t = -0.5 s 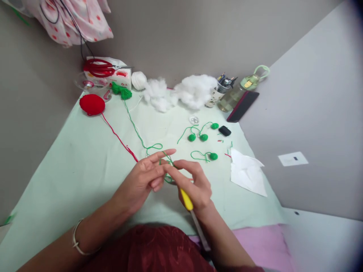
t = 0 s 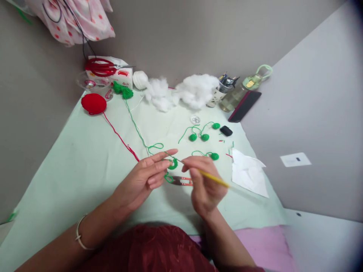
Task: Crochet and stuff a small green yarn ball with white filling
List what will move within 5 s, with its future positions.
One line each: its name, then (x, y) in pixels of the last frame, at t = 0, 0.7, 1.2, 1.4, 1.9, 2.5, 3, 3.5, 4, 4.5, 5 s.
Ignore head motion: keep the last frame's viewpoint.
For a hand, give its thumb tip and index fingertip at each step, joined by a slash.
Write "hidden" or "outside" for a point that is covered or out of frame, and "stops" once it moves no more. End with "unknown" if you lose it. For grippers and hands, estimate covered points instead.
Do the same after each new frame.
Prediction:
yellow-handled crochet hook: (212, 178) (185, 202) (195, 194) (217, 160) (195, 202) (207, 179) (211, 157) (211, 161) (210, 159) (213, 163) (219, 165)
right hand: (191, 168)/(182, 164) (178, 178)/(165, 172) (182, 171)/(174, 165) (202, 160)/(192, 161) (179, 176)/(169, 171) (188, 168)/(179, 163) (198, 160)/(187, 163) (195, 161)/(186, 163) (194, 161)/(183, 164) (196, 160)/(188, 161) (198, 164)/(188, 167)

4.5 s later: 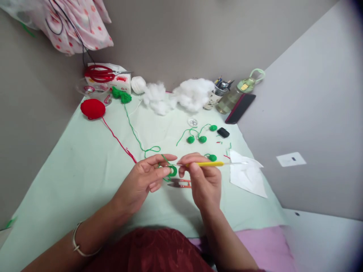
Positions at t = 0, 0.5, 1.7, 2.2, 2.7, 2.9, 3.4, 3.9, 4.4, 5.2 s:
yellow-handled crochet hook: (208, 164) (214, 166) (206, 162) (192, 199) (200, 182) (211, 159) (204, 158) (211, 162) (211, 159) (210, 175)
left hand: (173, 166)/(175, 158) (173, 166)/(174, 154) (173, 168)/(176, 158) (171, 164)/(176, 156) (171, 163)/(175, 153) (168, 164)/(173, 156) (172, 165)/(172, 156) (171, 166)/(172, 157) (170, 164)/(171, 156) (166, 165)/(169, 158)
right hand: (192, 162)/(184, 163) (194, 166)/(185, 168) (189, 163)/(181, 164) (178, 176)/(166, 171) (182, 170)/(173, 165) (197, 158)/(189, 161) (193, 158)/(185, 162) (194, 163)/(185, 165) (196, 160)/(187, 164) (188, 170)/(177, 173)

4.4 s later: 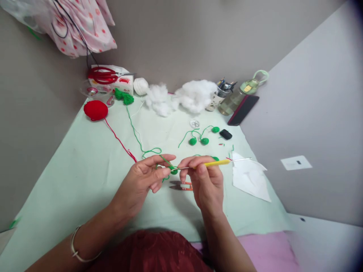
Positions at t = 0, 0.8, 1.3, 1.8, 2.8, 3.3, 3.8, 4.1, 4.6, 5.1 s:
yellow-handled crochet hook: (214, 163) (214, 180) (230, 124) (223, 108) (217, 109) (215, 104) (221, 117) (217, 129) (202, 150) (206, 129)
small green crochet piece: (173, 171) (171, 169) hidden hidden (166, 128) (167, 129) (164, 128) (163, 128) (161, 126) (161, 123)
green working yarn strand: (161, 156) (158, 158) (147, 121) (136, 128) (148, 108) (149, 108) (147, 107) (146, 108) (146, 114) (144, 106)
left hand: (173, 168)/(174, 159) (168, 168)/(171, 161) (158, 127)/(173, 122) (149, 133)/(163, 126) (163, 125)/(163, 112) (163, 123)/(164, 106) (161, 123)/(163, 107) (159, 126)/(162, 110) (156, 126)/(161, 116) (158, 118)/(158, 108)
right hand: (200, 164)/(190, 168) (191, 174)/(180, 177) (195, 123)/(180, 123) (197, 112)/(179, 120) (192, 110)/(177, 113) (197, 104)/(184, 114) (192, 119)/(176, 119) (185, 126)/(169, 121) (172, 135)/(157, 127) (182, 121)/(167, 121)

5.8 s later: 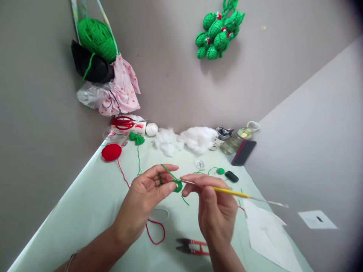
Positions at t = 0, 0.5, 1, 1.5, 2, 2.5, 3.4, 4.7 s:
yellow-handled crochet hook: (228, 192) (228, 203) (210, 230) (199, 243) (194, 246) (197, 227) (224, 201) (212, 191)
left hand: (176, 181)/(177, 170) (174, 182)/(175, 171) (173, 183)/(178, 176) (175, 179)/(176, 172) (177, 180)/(174, 168) (177, 176)/(175, 165) (174, 178)/(172, 159) (180, 186)/(175, 159)
right hand: (206, 185)/(196, 184) (200, 191)/(188, 192) (185, 197)/(175, 196) (176, 196)/(175, 186) (176, 197)/(176, 185) (179, 193)/(171, 186) (199, 192)/(190, 188) (188, 186)/(178, 185)

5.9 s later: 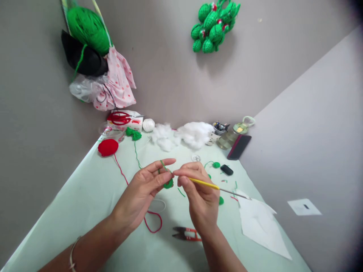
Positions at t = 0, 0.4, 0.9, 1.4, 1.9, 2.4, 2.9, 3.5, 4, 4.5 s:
yellow-handled crochet hook: (204, 184) (183, 191) (177, 240) (179, 246) (178, 244) (180, 204) (209, 175) (198, 185) (193, 178) (193, 171)
small green crochet piece: (168, 183) (162, 178) (168, 210) (170, 214) (169, 211) (169, 191) (172, 194) (169, 191) (168, 190) hidden
orange thread snips: (188, 234) (188, 234) (186, 218) (190, 190) (187, 188) (176, 201) (173, 215) stops
green working yarn strand: (163, 163) (158, 164) (175, 179) (178, 177) (177, 175) (161, 173) (163, 175) (145, 171) stops
left hand: (174, 168)/(175, 161) (168, 167)/(165, 164) (180, 202)/(189, 176) (183, 209)/(192, 172) (182, 204)/(190, 170) (178, 179)/(177, 158) (182, 187)/(179, 162) (176, 190)/(173, 197) (177, 189)/(172, 195) (174, 187)/(167, 191)
right hand: (182, 174)/(174, 172) (179, 191)/(176, 180) (190, 219)/(190, 230) (184, 192)/(187, 182) (184, 188)/(186, 185) (177, 201)/(169, 187) (196, 179)/(193, 184) (180, 184)/(186, 200) (183, 175)/(185, 190) (183, 168)/(177, 179)

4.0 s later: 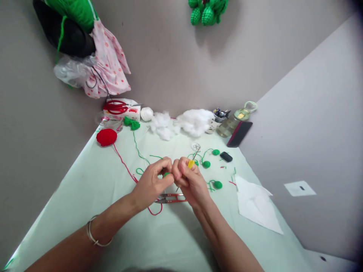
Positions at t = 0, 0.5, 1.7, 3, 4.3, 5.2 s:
yellow-handled crochet hook: (191, 163) (192, 158) (174, 174) (202, 165) (209, 174) (214, 179)
small green crochet piece: (167, 176) hidden hidden (184, 181) stops
orange thread snips: (171, 198) (171, 198) (179, 170) (185, 231) stops
green working yarn strand: (143, 158) (143, 158) (143, 158) (151, 164) (172, 161) (179, 163)
left hand: (175, 174)/(170, 180) (172, 172)/(165, 176) (172, 168)/(169, 173) (182, 177)/(177, 188) (178, 165)/(178, 164) (187, 181)/(185, 161)
right hand: (180, 160)/(183, 176) (181, 155)/(176, 166) (173, 172)/(169, 178) (194, 166)/(187, 167) (210, 165)/(195, 176) (197, 176)/(193, 176)

